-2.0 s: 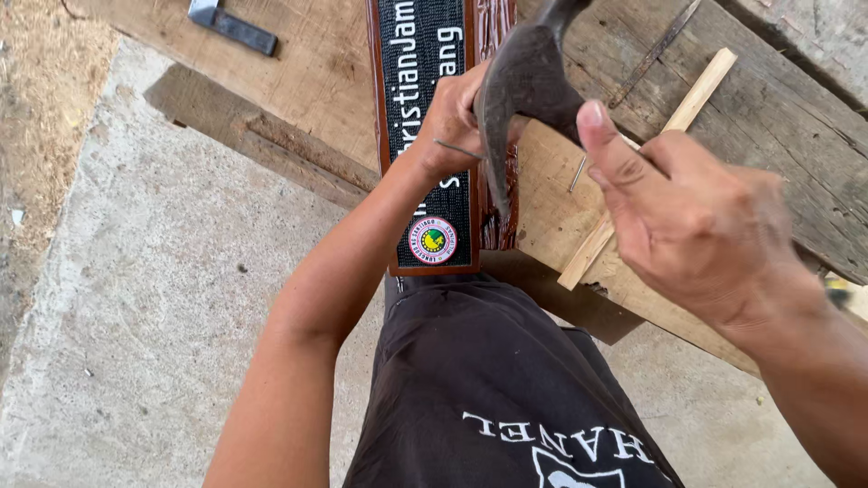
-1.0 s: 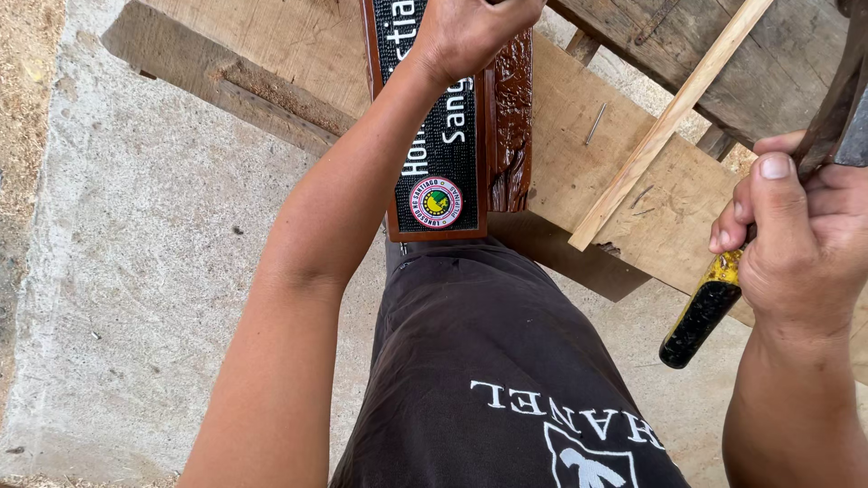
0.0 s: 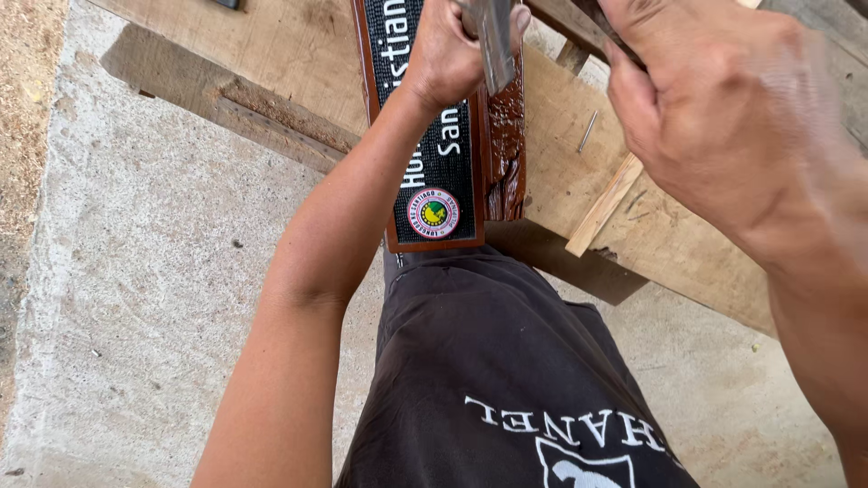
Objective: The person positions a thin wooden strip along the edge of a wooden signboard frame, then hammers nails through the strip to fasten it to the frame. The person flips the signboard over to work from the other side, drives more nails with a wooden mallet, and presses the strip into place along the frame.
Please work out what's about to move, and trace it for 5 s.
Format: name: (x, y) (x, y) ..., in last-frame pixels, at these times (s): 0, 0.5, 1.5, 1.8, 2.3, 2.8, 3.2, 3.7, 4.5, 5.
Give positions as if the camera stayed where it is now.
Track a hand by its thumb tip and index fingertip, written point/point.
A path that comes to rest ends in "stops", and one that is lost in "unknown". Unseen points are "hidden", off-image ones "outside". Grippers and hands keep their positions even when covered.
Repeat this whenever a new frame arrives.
claw hammer with black and yellow grip: (583, 27) (588, 21) (720, 89) (754, 141) (719, 212) (719, 210) (718, 206) (720, 210) outside (560, 36)
chisel with long wooden handle: hidden hidden (444, 10) (418, 9) (353, 51) (338, 83) (344, 66) (344, 57) (394, 39) (439, 26)
left hand: (526, 24)/(516, 25) (521, 44)/(508, 40) (488, 3)/(471, 19) (475, 8)/(463, 31) (440, 63)/(427, 46) (419, 60)/(403, 55) (431, 57)/(416, 53) (431, 54)/(417, 54) (445, 53)/(430, 45) (447, 56)/(429, 43)
right hand: (622, 27)/outside (658, 80)/outside (705, 100)/(745, 1) (732, 157)/(798, 63) (689, 222)/(746, 155) (692, 209)/(737, 152) (689, 207)/(736, 142) (691, 210)/(740, 145) outside (611, 60)/outside

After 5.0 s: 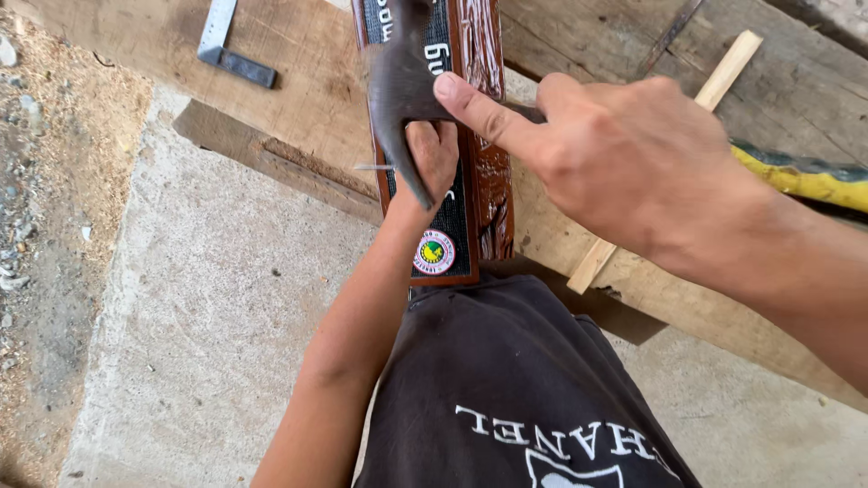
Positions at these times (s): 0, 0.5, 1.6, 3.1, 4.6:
claw hammer with black and yellow grip: (502, 115) (673, 191) (723, 323) (685, 241) (621, 60)
chisel with long wooden handle: (428, 97) (475, 87) (369, 151) (341, 125) (326, 130)
left hand: (446, 115)/(430, 105) (574, 193)/(566, 162) (459, 169)/(457, 154) (433, 109)/(428, 113) (415, 100)/(406, 102)
right hand: (551, 131)/(459, 85) (665, 228)/(699, 169) (704, 309)/(752, 279) (661, 237)/(701, 197) (636, 106)/(631, 10)

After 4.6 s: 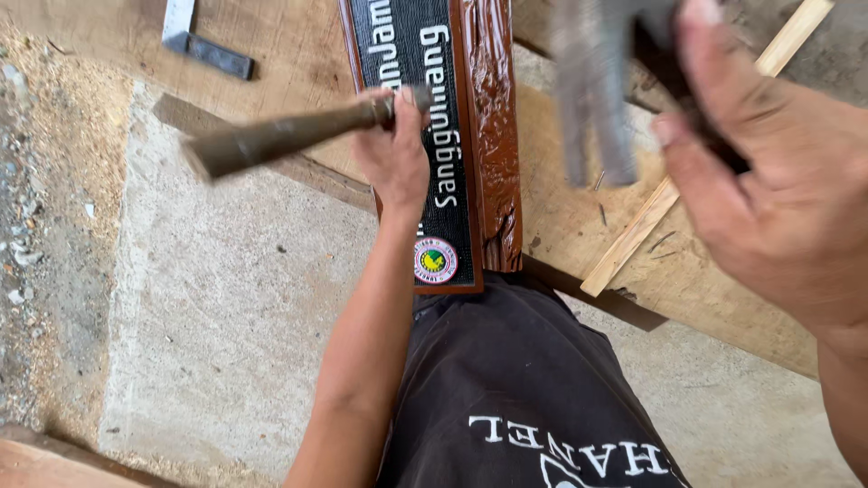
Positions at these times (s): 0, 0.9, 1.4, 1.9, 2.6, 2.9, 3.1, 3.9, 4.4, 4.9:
claw hammer with black and yellow grip: (658, 81) (766, 147) (599, 53) (385, 19) (741, 115) (769, 157) (762, 155) (164, 5) (419, 11) (733, 105)
chisel with long wooden handle: (309, 129) (314, 76) (339, 61) (329, 67) (314, 75) (320, 60) (316, 61) (346, 37) (327, 43) (308, 49)
left hand: (409, 90)/(399, 92) (420, 66)/(407, 66) (436, 67)/(420, 66) (444, 92)/(424, 84) (412, 52)/(408, 52) (421, 47)/(417, 49) (421, 47)/(417, 51) (437, 55)/(418, 51) (447, 63)/(426, 70) (410, 32)/(408, 41)
right hand: (672, 133)/(678, 25) (732, 162)/(775, 59) (639, 90)/outside (428, 11)/outside (706, 122)/(752, 14) (734, 173)/(789, 78) (725, 171)/(777, 73) (554, 35)/outside (470, 13)/outside (698, 110)/outside

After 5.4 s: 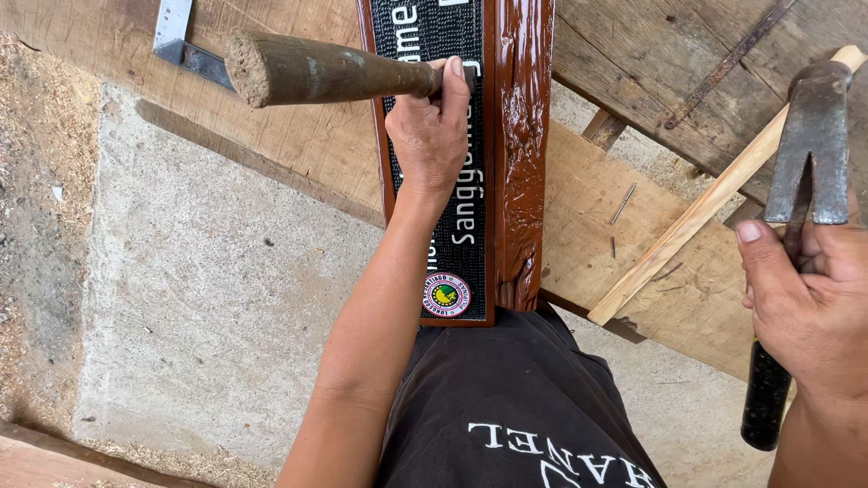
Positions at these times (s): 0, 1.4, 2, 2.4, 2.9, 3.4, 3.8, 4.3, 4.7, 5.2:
claw hammer with black and yellow grip: (797, 230) (710, 181) (620, 97) (478, 95) (720, 226) (714, 294) (708, 285) (709, 270) (693, 131) (116, 61)
chisel with long wooden handle: (346, 75) (390, 51) (400, 39) (366, 33) (318, 24) (342, 16) (341, 10) outside outside hidden
left hand: (457, 66)/(459, 75) (467, 65)/(458, 75) (472, 70)/(461, 72) (470, 69)/(444, 74) (436, 38)/(430, 43) (450, 32)/(439, 35) (457, 32)/(447, 37) (462, 28)/(447, 29) (464, 27)/(447, 32) (483, 56)/(466, 42)
right hand: (748, 229)/(748, 255) (687, 187)/(721, 96) (672, 158)/(674, 52) (626, 142)/(482, 71) (682, 210)/(755, 134) (680, 287)/(744, 232) (672, 282)/(721, 230) (672, 269)/(715, 218) (669, 161)/(731, 62) (592, 8)/outside

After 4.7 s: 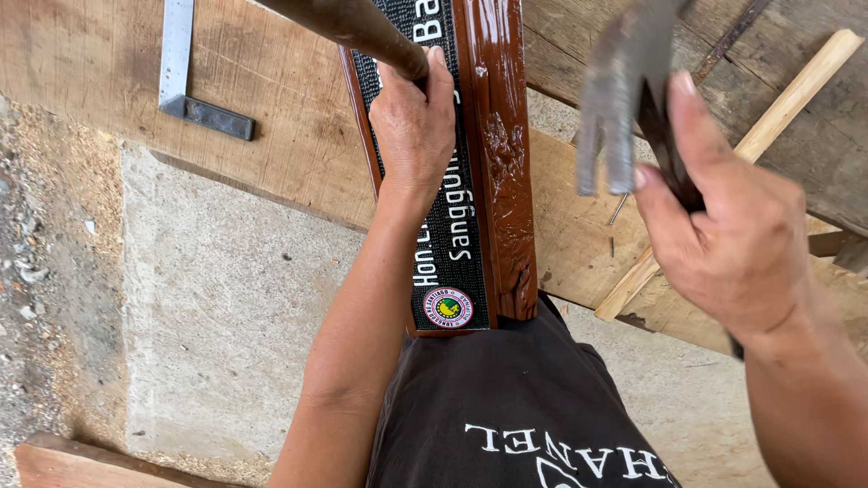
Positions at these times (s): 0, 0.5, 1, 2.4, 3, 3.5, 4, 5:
claw hammer with black and yellow grip: (658, 149) (91, 215) (356, 49) (733, 225) (713, 222) (443, 82) (584, 183) (708, 272)
chisel with long wooden handle: (355, 26) hidden hidden (323, 72) (332, 68) (343, 34) (380, 24) (325, 28)
left hand: (438, 53)/(423, 59) (458, 80)/(441, 68) (455, 94)/(440, 94) (428, 60)/(428, 69) (433, 55)/(433, 70) (443, 56)/(435, 64) (446, 53)/(428, 59) (430, 31)/(428, 37)
right hand: (641, 176)/(683, 85) (519, 75)/outside (492, 121)/(377, 52) (690, 227)/(710, 182) (674, 223)/(734, 148) (614, 127)/(581, 28) unknown

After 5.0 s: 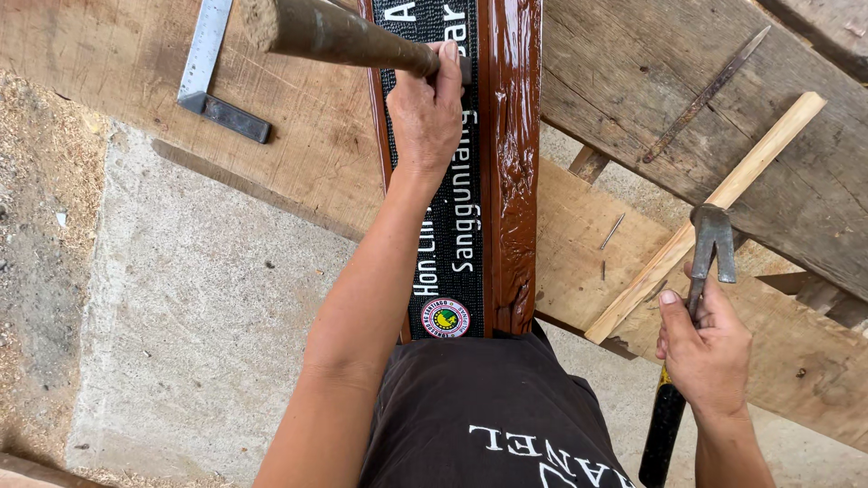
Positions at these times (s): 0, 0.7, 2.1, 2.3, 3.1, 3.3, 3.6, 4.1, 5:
claw hammer with black and yellow grip: (696, 298) (693, 261) (700, 176) (702, 252) (684, 274) (684, 270) (674, 204) (648, 212) (620, 222)
chisel with long wooden handle: (353, 38) (360, 30) (388, 26) (304, 59) outside outside (355, 0) outside (243, 181)
left hand: (453, 52)/(449, 57) (457, 52)/(453, 58) (453, 41)/(444, 39) (415, 28)/(416, 27) (455, 25)/(447, 27) (456, 25)/(450, 27) (455, 28)/(446, 27) (458, 29)/(442, 31) (363, 139)/(362, 128)
right hand: (665, 297)/(682, 265) (660, 254)/(672, 232) (672, 193)/(728, 120) (675, 253)/(730, 192) (656, 276)/(702, 223) (656, 270)/(701, 215) (638, 214)/(686, 145) unknown

